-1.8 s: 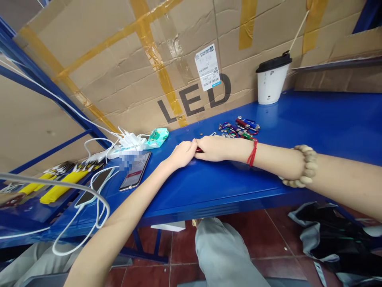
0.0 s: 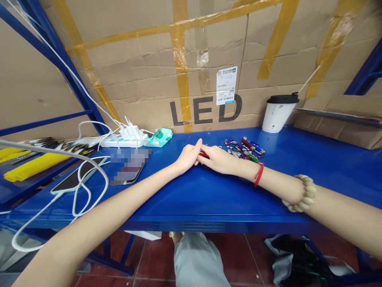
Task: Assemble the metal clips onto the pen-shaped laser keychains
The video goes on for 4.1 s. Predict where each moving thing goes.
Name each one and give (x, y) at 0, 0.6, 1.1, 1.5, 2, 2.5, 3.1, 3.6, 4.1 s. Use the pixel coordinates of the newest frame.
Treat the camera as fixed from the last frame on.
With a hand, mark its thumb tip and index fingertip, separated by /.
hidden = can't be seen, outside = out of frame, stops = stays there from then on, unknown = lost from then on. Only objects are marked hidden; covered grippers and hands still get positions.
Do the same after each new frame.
red laser keychain: (203, 155) (198, 145) (196, 143) (207, 142) (201, 140) (182, 148) (188, 149) (189, 148) (189, 143)
left hand: (202, 139)/(199, 162) (185, 137)/(191, 151) (184, 139)/(186, 147) (184, 139)/(185, 149) (197, 130)/(203, 139) (178, 131)/(184, 138) (191, 130)/(190, 143) (186, 134)/(193, 143) (194, 132)/(195, 136)
right hand: (196, 156)/(195, 157) (196, 146)/(198, 152) (197, 138)/(205, 154) (202, 136)/(215, 148) (200, 133)/(203, 143) (198, 150)/(199, 147) (199, 150)/(199, 152) (205, 134)/(199, 131) (206, 131)/(202, 130)

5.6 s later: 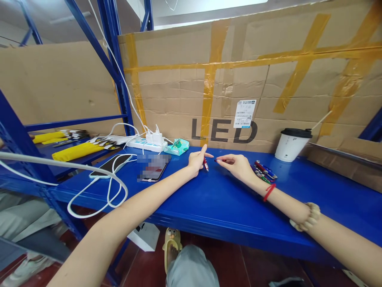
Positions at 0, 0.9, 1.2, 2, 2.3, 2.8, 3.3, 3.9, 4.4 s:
red laser keychain: (206, 164) (216, 163) (208, 154) (204, 152) (205, 151) (205, 150) (208, 152) (210, 153) (210, 158)
left hand: (207, 144)/(212, 156) (220, 166)/(212, 169) (216, 152)/(214, 160) (216, 153)/(208, 155) (216, 154)/(209, 155) (214, 152)/(207, 154) (218, 156)/(210, 157) (218, 158)/(211, 158) (215, 146)/(212, 157)
right hand: (218, 161)/(216, 160) (221, 155)/(218, 155) (221, 155)/(216, 153) (217, 161)/(211, 158) (216, 161)/(211, 159) (217, 161)/(213, 158) (215, 164)/(218, 168) (218, 164)/(218, 169) (218, 162)/(216, 166)

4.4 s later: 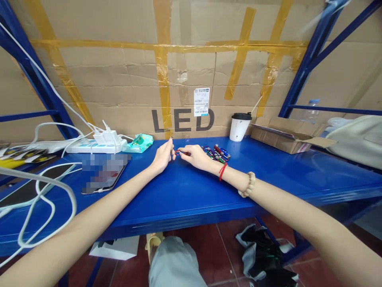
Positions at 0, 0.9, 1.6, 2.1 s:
red laser keychain piece with silver tip: (182, 152) (188, 144) (188, 145) (186, 145)
left hand: (174, 138)/(173, 150) (182, 149)/(183, 151) (182, 146)/(182, 151) (177, 146)/(180, 143)
right hand: (180, 154)/(179, 158) (184, 142)/(180, 144) (183, 143)/(181, 147) (183, 147)/(179, 142)

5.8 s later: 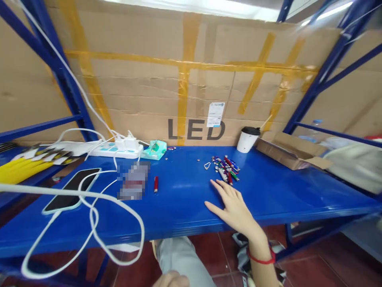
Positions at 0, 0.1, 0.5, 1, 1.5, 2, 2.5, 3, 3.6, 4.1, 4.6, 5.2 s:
red laser keychain: (156, 184) (156, 184) (158, 181) (168, 179) (166, 179) (172, 186) (182, 158) (175, 160) (179, 163) (180, 165) (178, 164) (173, 163)
right hand: (207, 202)/(210, 181) (209, 201)/(211, 181) (214, 205)/(212, 185) (199, 189)/(194, 179) (168, 163)/(167, 164) (169, 162)/(169, 164) (192, 167)/(189, 169) (190, 152)/(188, 149) (180, 159)/(181, 151) (182, 158)/(184, 160) (187, 158)/(184, 160) (209, 142)/(205, 146)

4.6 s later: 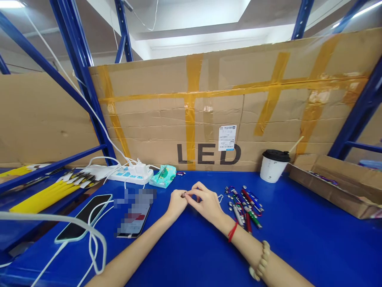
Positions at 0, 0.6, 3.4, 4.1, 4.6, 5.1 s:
red laser keychain: (183, 195) (178, 197) (178, 184) (184, 189) (172, 183) (187, 187)
left hand: (188, 195)/(183, 200) (184, 189)/(175, 201) (182, 179)/(177, 189) (189, 182)/(182, 192) (176, 178)/(175, 187) (189, 188)/(189, 194)
right hand: (190, 192)/(188, 194) (216, 175)/(212, 178) unknown

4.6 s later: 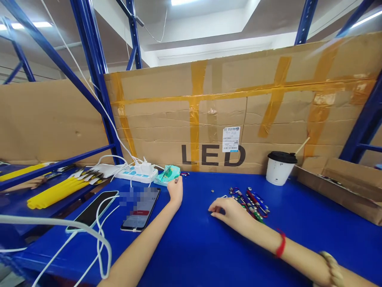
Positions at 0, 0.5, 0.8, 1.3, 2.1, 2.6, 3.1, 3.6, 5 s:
red laser keychain: (176, 181) (191, 186) (194, 193) (197, 193) (199, 198) hidden hidden hidden hidden
red laser keychain piece with silver tip: (185, 174) (188, 176) (189, 178) (207, 190) (213, 189) (208, 190) (208, 189) (209, 186) (207, 185)
left hand: (180, 177)/(179, 186) (193, 188)/(193, 193) (200, 194)/(196, 198) (200, 193)/(199, 197) (200, 184)/(202, 188) (208, 189)/(208, 192) (210, 189)/(207, 190) (208, 188)/(211, 187) (203, 183)/(203, 193)

